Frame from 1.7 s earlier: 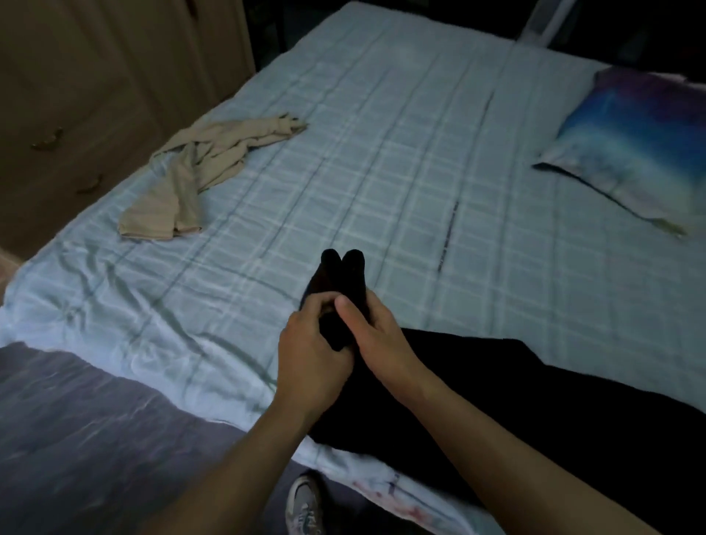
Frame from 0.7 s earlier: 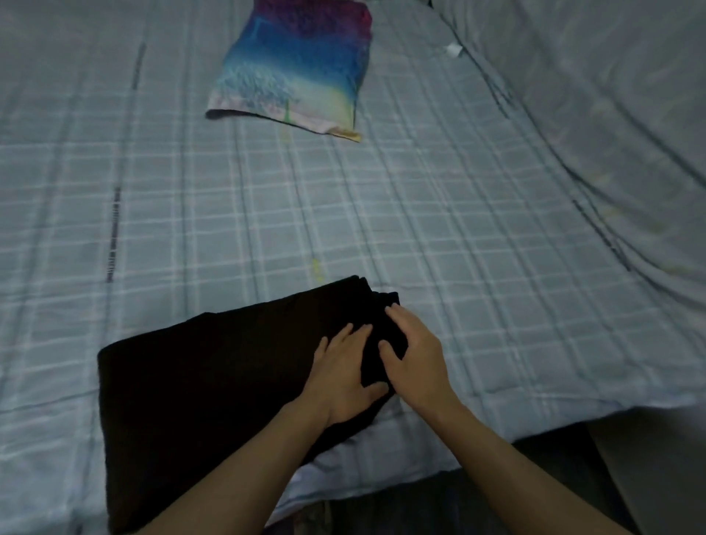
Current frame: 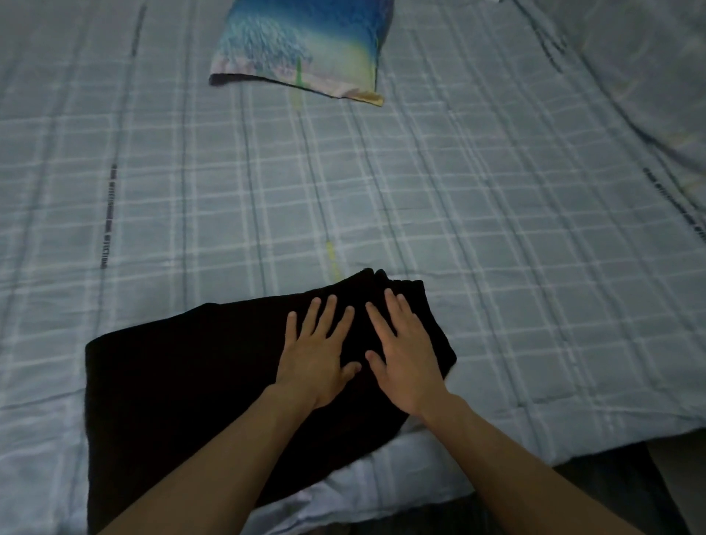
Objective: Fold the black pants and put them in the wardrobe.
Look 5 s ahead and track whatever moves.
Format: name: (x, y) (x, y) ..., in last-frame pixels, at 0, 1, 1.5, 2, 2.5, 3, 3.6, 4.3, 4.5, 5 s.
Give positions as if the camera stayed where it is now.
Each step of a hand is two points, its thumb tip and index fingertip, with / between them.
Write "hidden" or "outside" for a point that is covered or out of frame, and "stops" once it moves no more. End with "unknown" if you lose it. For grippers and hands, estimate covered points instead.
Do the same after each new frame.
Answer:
black pants: (248, 381) (248, 381) (248, 381) (248, 381) (248, 381) (248, 381) (248, 381) (276, 392) (301, 382) (327, 373)
left hand: (359, 356)/(349, 300) (362, 358)/(348, 310) (275, 406)/(259, 355) (212, 377)/(210, 330) (223, 365)/(217, 320) (209, 427)/(203, 373) (136, 433)/(128, 379) (76, 441)/(83, 372) (175, 452)/(217, 382) (277, 426)/(277, 358)
right hand: (366, 350)/(371, 300) (399, 316)/(393, 260) (368, 328)/(382, 286) (261, 351)/(278, 300) (247, 369)/(257, 322) (222, 424)/(243, 374) (136, 448)/(150, 376) (125, 463)/(125, 364) (229, 437)/(184, 355) (287, 410)/(282, 344)

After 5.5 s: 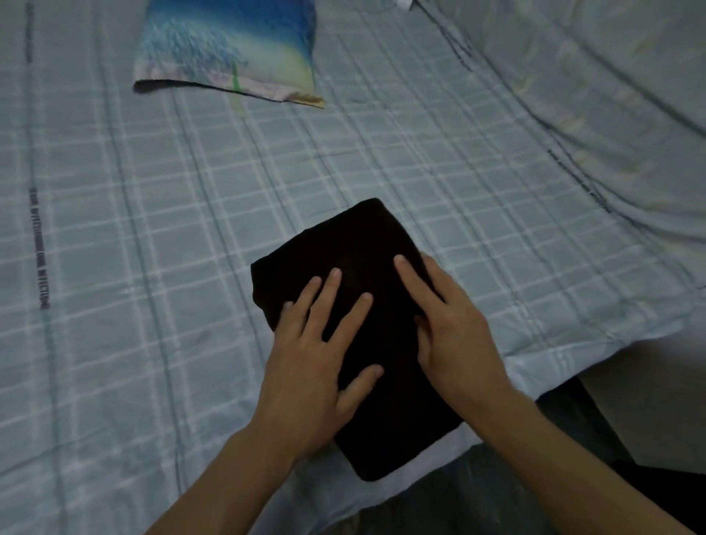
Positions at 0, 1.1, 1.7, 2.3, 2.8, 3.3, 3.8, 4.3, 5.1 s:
black pants: (364, 331) (374, 321) (374, 321) (374, 321) (374, 321) (376, 312) (369, 317) (376, 309) hidden
left hand: (379, 367)/(364, 296) (401, 314)/(379, 269) (367, 287)/(360, 252) (368, 291)/(359, 254) (359, 308)/(348, 267) (368, 277)/(378, 230) (367, 288)/(376, 232) (379, 283)/(383, 212) unknown
right hand: (420, 317)/(404, 255) (384, 285)/(379, 252) (378, 295)/(383, 258) (378, 294)/(383, 258) (380, 296)/(386, 259) (403, 317)/(431, 290) (387, 316)/(421, 288) (394, 308)/(430, 273) unknown

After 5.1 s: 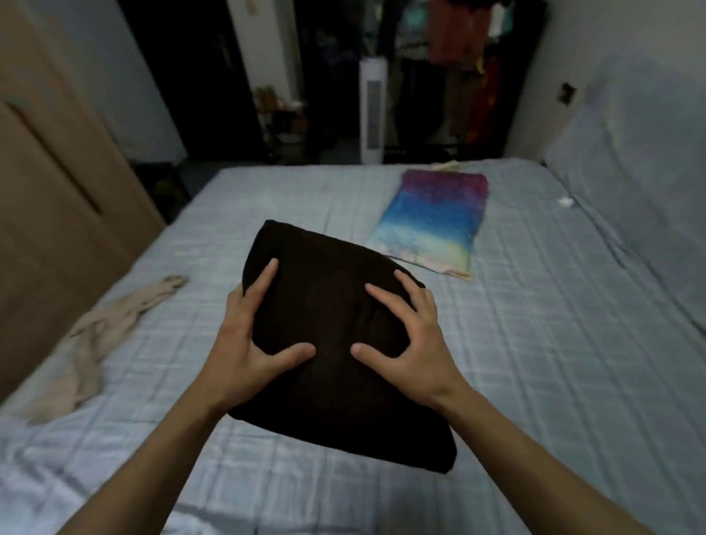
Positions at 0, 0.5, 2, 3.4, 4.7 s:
black pants: (336, 347) outside outside outside outside
left hand: (314, 351)/(274, 257) outside unknown
right hand: (351, 347)/(366, 284) outside outside outside outside

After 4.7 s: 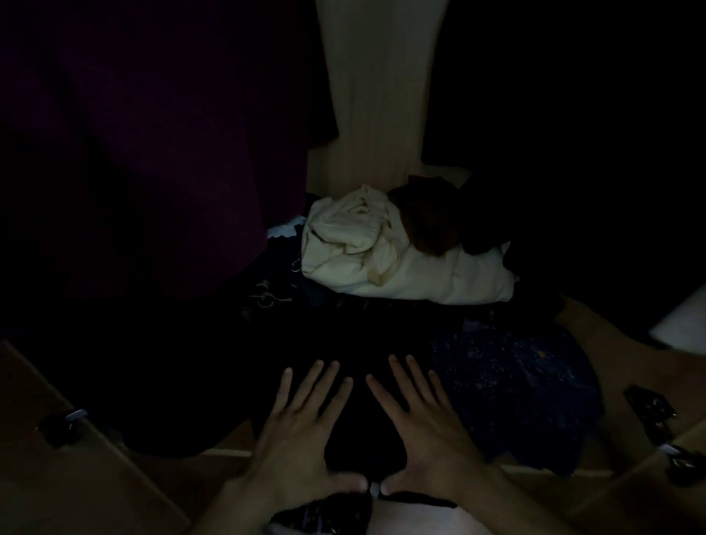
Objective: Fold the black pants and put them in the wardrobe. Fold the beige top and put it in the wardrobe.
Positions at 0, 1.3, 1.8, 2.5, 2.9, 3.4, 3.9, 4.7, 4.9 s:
black pants: (364, 403) (352, 385) (352, 385) (352, 385) (352, 385) (352, 385) hidden hidden hidden
left hand: (367, 478)/(348, 383) (339, 365)/(330, 330) (338, 389)/(333, 346) (342, 446)/(335, 386) outside unknown
right hand: (375, 487)/(369, 373) (357, 380)/(364, 340) (339, 424)/(373, 378) (361, 477)/(394, 411) outside unknown

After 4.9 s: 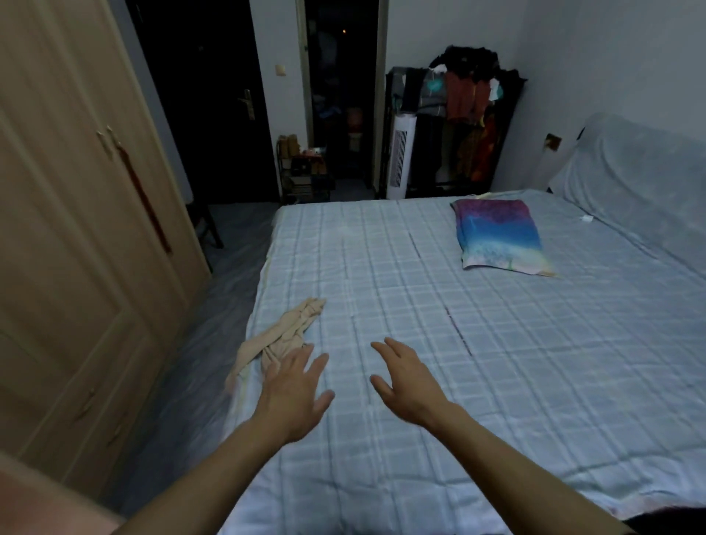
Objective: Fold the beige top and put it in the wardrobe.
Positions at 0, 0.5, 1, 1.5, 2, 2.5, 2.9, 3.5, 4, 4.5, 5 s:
beige long-sleeved top: (281, 347) (281, 347) (281, 347) (281, 347) (281, 347) (286, 354) (288, 352) (298, 321) (326, 271) (347, 246) (341, 263)
left hand: (335, 390)/(323, 354) (337, 354)/(324, 328) (305, 343)/(294, 331) (285, 308)/(276, 307) (302, 312)/(297, 314) (306, 304)/(311, 306) (308, 304)/(306, 307) (303, 271)/(306, 267) (324, 218)/(329, 216) (328, 186)/(336, 182) (318, 191)/(323, 190)
right hand: (371, 373)/(375, 338) (382, 343)/(384, 316) (326, 323)/(326, 306) (313, 299)/(314, 288) (310, 308)/(311, 300) (307, 317)/(308, 310) (318, 306)/(314, 305) (325, 284)/(325, 278) (343, 246)/(343, 226) (357, 225)/(358, 211) (367, 212)/(370, 209)

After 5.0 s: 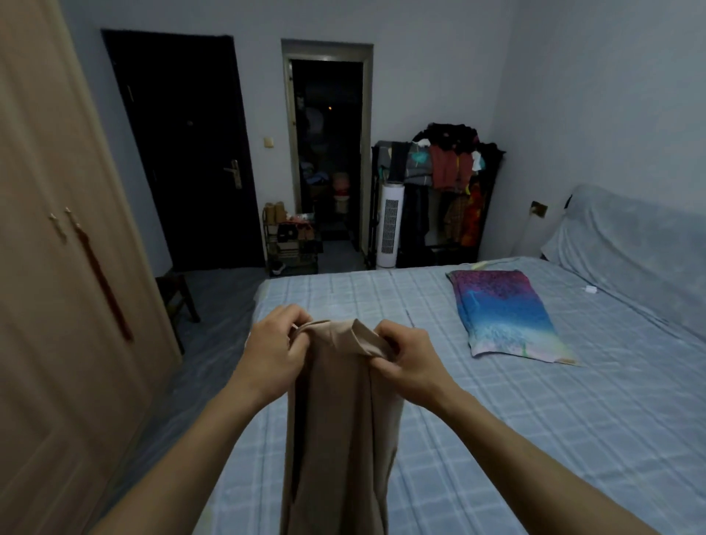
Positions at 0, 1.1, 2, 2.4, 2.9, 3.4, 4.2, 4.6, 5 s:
beige long-sleeved top: (340, 436) (397, 413) (398, 400) (396, 405) (405, 404) (404, 408) (398, 419) (410, 405) (405, 397)
left hand: (306, 331)/(313, 333) (370, 274)/(385, 272) (320, 284)/(325, 282) (321, 290)/(344, 295) (307, 311)/(326, 310) (325, 303)/(332, 296) (336, 300)/(319, 291) (336, 278)/(338, 273) (338, 278)/(338, 281)
right hand: (375, 357)/(380, 354) (411, 343)/(417, 337) (453, 272)/(445, 282) (463, 318)/(453, 302) (462, 288)/(463, 285) (468, 273)/(464, 271) (474, 312)/(477, 306) (464, 286)/(463, 275) (460, 280)/(462, 278)

